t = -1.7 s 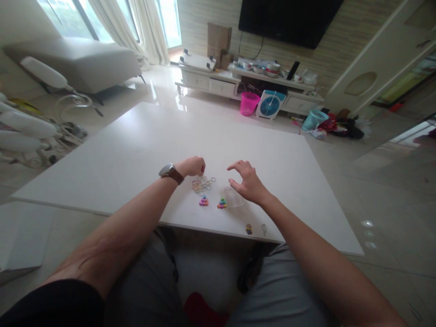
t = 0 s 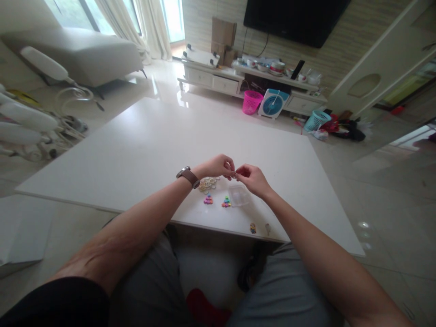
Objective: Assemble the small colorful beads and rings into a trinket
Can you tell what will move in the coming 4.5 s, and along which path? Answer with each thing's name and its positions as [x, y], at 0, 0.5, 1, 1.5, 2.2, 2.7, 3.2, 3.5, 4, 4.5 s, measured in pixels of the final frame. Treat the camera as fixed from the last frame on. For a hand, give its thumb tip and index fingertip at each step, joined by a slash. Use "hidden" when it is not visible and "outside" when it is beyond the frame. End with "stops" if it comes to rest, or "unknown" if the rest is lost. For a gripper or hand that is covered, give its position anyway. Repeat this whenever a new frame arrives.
small metal ring: [236, 176] [235, 178] [240, 188] [243, 189] hidden hidden hidden hidden hidden hidden
left hand: [237, 176]/[233, 174] [233, 176]/[235, 172] [225, 171]/[230, 170] [216, 164]/[219, 166] [200, 179]/[205, 176] [200, 184]/[204, 181] [200, 179]/[204, 178] [200, 183]/[203, 180] [200, 180]/[203, 177] [197, 180]/[200, 180]
right hand: [233, 174]/[235, 175] [236, 179]/[237, 180] [242, 188]/[241, 188] [245, 190]/[242, 191] stops

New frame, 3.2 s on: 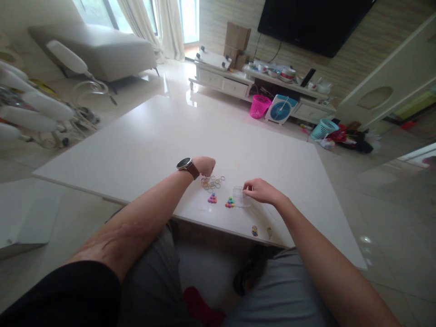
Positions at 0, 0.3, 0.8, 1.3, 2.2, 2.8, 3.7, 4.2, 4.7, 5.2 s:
small metal ring: hidden hidden hidden hidden hidden hidden [204, 186] [226, 176] [241, 172] [241, 172]
left hand: [205, 178]/[209, 177] [205, 182]/[208, 179] [205, 179]/[208, 176] [202, 179]/[205, 179] [202, 179]/[205, 176] [199, 182]/[202, 178] [203, 184]/[208, 181] [227, 178]/[227, 174] [243, 174]/[241, 168] [242, 175]/[240, 169]
right hand: [245, 192]/[244, 193] [246, 192]/[244, 194] [246, 192]/[244, 194] [246, 192]/[244, 194] [246, 193]/[244, 195] [246, 193]/[244, 195] [247, 193]/[244, 195] [244, 185]/[244, 189] [244, 175]/[243, 179] [242, 176]/[242, 179]

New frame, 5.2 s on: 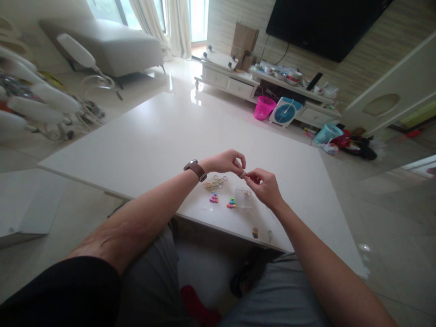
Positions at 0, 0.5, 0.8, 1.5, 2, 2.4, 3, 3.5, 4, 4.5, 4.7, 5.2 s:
small metal ring: [244, 174] [244, 174] [245, 173] [245, 173] [248, 192] stops
left hand: [245, 177]/[243, 171] [245, 176]/[243, 171] [248, 175]/[244, 170] [246, 177]/[244, 172] [232, 171]/[236, 173] [231, 172]/[234, 175] [231, 172]/[234, 175] stops
right hand: [245, 177]/[245, 181] [243, 177]/[245, 181] [245, 175]/[245, 180] [244, 175]/[246, 180] [248, 192]/[250, 194] [248, 192]/[249, 192] [249, 193]/[250, 194] [249, 194]/[249, 194] [251, 196]/[247, 197] [251, 194]/[249, 196] [250, 192]/[249, 193] [254, 188]/[251, 190]

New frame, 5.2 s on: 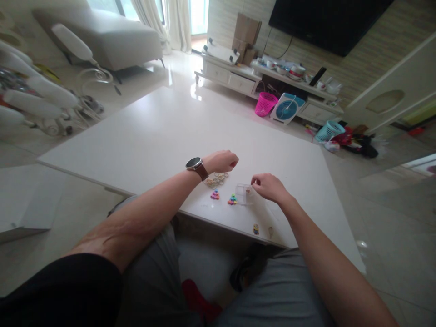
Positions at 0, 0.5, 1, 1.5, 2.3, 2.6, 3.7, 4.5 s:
small metal ring: hidden hidden hidden hidden hidden [215, 181] [245, 178] [248, 185]
left hand: [230, 167]/[233, 169] [226, 174]/[225, 173] [226, 174]/[226, 172] [227, 174]/[226, 172] [214, 180]/[217, 177] [212, 180]/[215, 180] [246, 179]/[244, 177] [244, 177]/[243, 176]
right hand: [256, 185]/[252, 187] [251, 189]/[248, 189] [251, 190]/[248, 190] [253, 192]/[249, 193] [252, 189]/[252, 190] [252, 188]/[252, 190] [244, 175]/[246, 179] [250, 185]/[249, 183]

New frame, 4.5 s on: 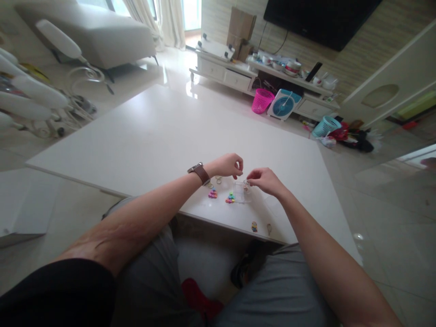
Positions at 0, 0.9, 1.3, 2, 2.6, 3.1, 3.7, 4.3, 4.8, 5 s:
left hand: [241, 175]/[240, 174] [235, 170]/[238, 172] [233, 169]/[236, 171] [233, 168]/[235, 170] [232, 167]/[234, 170] [222, 172]/[225, 172] [215, 175]/[220, 174] [214, 179]/[217, 177] [220, 172]/[221, 173] [223, 172]/[225, 172]

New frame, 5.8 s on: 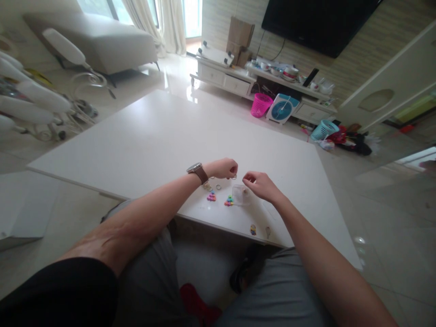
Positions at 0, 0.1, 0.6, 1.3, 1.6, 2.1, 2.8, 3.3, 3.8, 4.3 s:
small metal ring: [234, 177] [240, 176] [244, 174] [244, 174] [244, 175] [246, 187] [246, 194] hidden hidden hidden
left hand: [233, 177]/[234, 177] [238, 176]/[239, 177] [246, 175]/[246, 174] [246, 174]/[244, 172] [248, 175]/[246, 173] [241, 174]/[241, 173] [239, 173]/[241, 172] [232, 170]/[234, 169] [209, 178]/[213, 177] [217, 187]/[219, 186]
right hand: [244, 181]/[243, 184] [243, 177]/[242, 179] [243, 173]/[246, 174] [244, 172]/[246, 172] [244, 174]/[246, 174] [250, 190]/[247, 191] [252, 196]/[246, 197] [251, 199]/[246, 199] [247, 195]/[245, 196] [246, 195]/[244, 197]

